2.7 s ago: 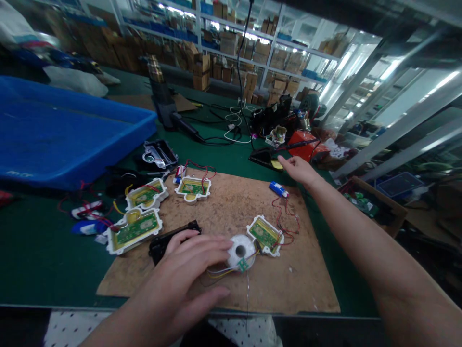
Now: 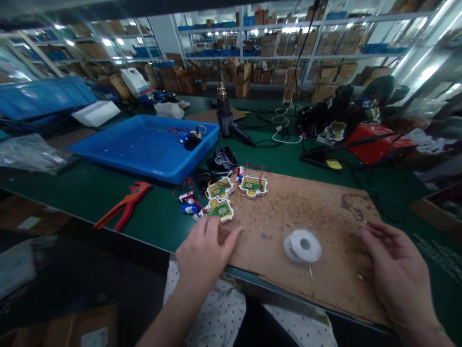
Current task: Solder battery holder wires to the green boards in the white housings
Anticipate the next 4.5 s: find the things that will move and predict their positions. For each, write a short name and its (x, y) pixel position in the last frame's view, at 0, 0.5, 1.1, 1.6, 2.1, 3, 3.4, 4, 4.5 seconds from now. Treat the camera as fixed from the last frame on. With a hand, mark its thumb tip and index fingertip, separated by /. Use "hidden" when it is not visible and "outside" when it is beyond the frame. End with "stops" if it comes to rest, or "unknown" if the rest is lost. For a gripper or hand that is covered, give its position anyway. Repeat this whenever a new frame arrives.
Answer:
white housing with green board and wires: (220, 210) (220, 209) (264, 252) (260, 250) (256, 249) (259, 247) (259, 246) (259, 252) (259, 252)
tiny green circuit board: hidden hidden (411, 260) (431, 273) (434, 300) (296, 248) stops
left hand: (231, 224)/(217, 222) (240, 219)/(227, 219) (267, 282)/(270, 276) unknown
right hand: (362, 228)/(366, 223) (404, 284)/(404, 274) (404, 259)/(393, 248) (436, 280)/(430, 273) (450, 315)/(436, 299) (297, 249)/(292, 239) (297, 247)/(293, 236) (304, 240)/(302, 225) (346, 244)/(350, 236)

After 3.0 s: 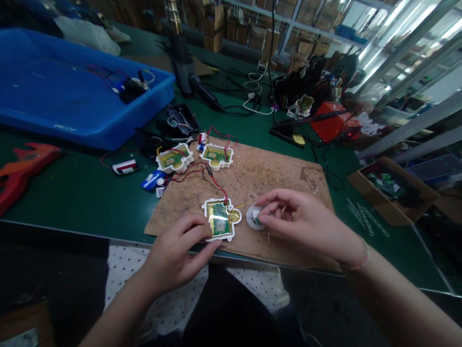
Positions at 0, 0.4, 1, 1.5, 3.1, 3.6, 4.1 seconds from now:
left hand: (213, 238)/(215, 237) (213, 240)/(215, 237) (214, 245)/(216, 237) (222, 220)/(223, 221) (235, 217)/(236, 219) (227, 221)/(233, 218) (226, 216)/(229, 215)
right hand: (258, 218)/(254, 209) (257, 216)/(256, 206) (266, 209)/(265, 195) (302, 209)/(306, 202) (319, 194)/(323, 190) (319, 197)/(323, 194) (328, 207)/(331, 203)

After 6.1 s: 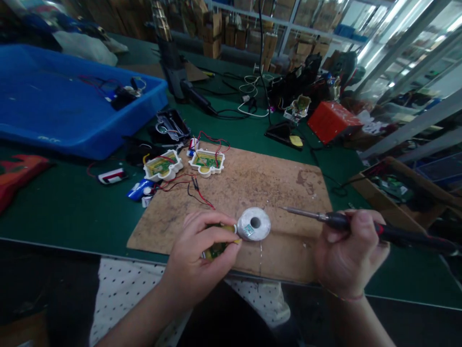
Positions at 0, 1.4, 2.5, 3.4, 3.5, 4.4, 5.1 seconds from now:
black and red soldering iron: (362, 227) (315, 236) (311, 236) (320, 227) (321, 226) (278, 220) (278, 221)
left hand: (231, 238)/(237, 242) (237, 238)/(242, 242) (236, 240)/(244, 242) (237, 239)/(242, 244) (236, 239)/(243, 243) (231, 247)/(235, 232) (219, 240)/(226, 237)
right hand: (361, 211)/(350, 223) (314, 223)/(312, 237) (311, 224)/(312, 239) unknown

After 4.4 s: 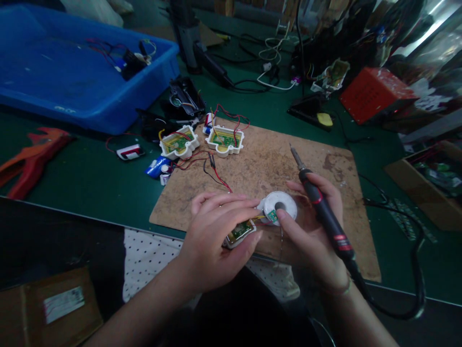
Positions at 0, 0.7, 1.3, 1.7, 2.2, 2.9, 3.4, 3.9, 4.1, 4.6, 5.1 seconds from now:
black and red soldering iron: (321, 207) (321, 208) (319, 206) (319, 206) (318, 205) (319, 205) (324, 207) (397, 223) (383, 236) (372, 232) (365, 229)
white housing with green board and wires: (239, 231) (241, 224) (235, 216) (239, 223) (242, 227) (245, 232) (249, 231) stops
left hand: (254, 230)/(260, 216) (242, 222)/(251, 220) (237, 234)/(243, 234) (239, 206)/(238, 203) (253, 199)/(247, 202) (263, 220)/(267, 224) (266, 225)/(268, 230) stops
right hand: (276, 215)/(308, 178) (277, 214)/(307, 178) (278, 213)/(306, 178) (277, 214)/(305, 179) (277, 214)/(304, 179) (277, 215)/(307, 179) (283, 213)/(314, 179) (460, 234)/(365, 201) (406, 221)/(371, 231) (365, 213)/(355, 229) (358, 213)/(345, 227)

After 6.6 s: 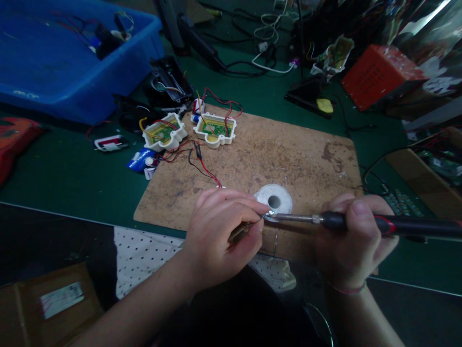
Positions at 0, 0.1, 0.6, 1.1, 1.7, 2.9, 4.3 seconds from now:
black and red soldering iron: (362, 224) (363, 224) (375, 223) (380, 217) (326, 200) (317, 205) (305, 207)
white housing with green board and wires: (240, 230) (240, 230) (239, 230) (240, 230) (240, 231) (220, 220) (211, 231)
left hand: (257, 221)/(259, 225) (258, 220)/(260, 224) (257, 221)/(260, 226) (258, 221)/(260, 227) (257, 221)/(259, 227) (216, 233)/(219, 234) (206, 230)/(209, 226)
right hand: (352, 204)/(340, 219) (353, 205)/(341, 218) (368, 204)/(358, 221) (370, 203)/(354, 192) (272, 216)/(318, 165) (269, 217)/(313, 164) (265, 219)/(302, 168)

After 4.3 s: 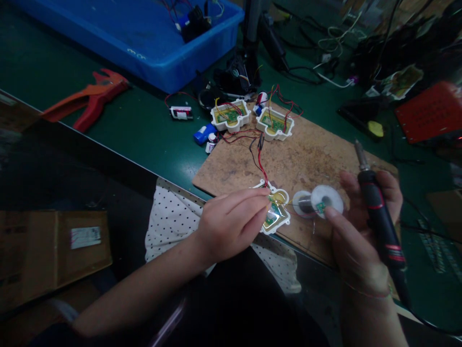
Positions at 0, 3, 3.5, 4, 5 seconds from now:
black and red soldering iron: (377, 210) (374, 220) (382, 215) stops
white housing with green board and wires: (271, 210) hidden (299, 212) (296, 213) (282, 214)
tiny green circuit board: (320, 207) (346, 215) (329, 209) (326, 207) (324, 207)

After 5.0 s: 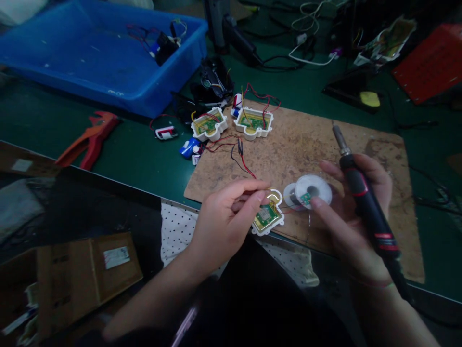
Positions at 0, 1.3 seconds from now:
white housing with green board and wires: (265, 213) (279, 207)
left hand: (264, 194)/(269, 186) (299, 201)/(301, 205)

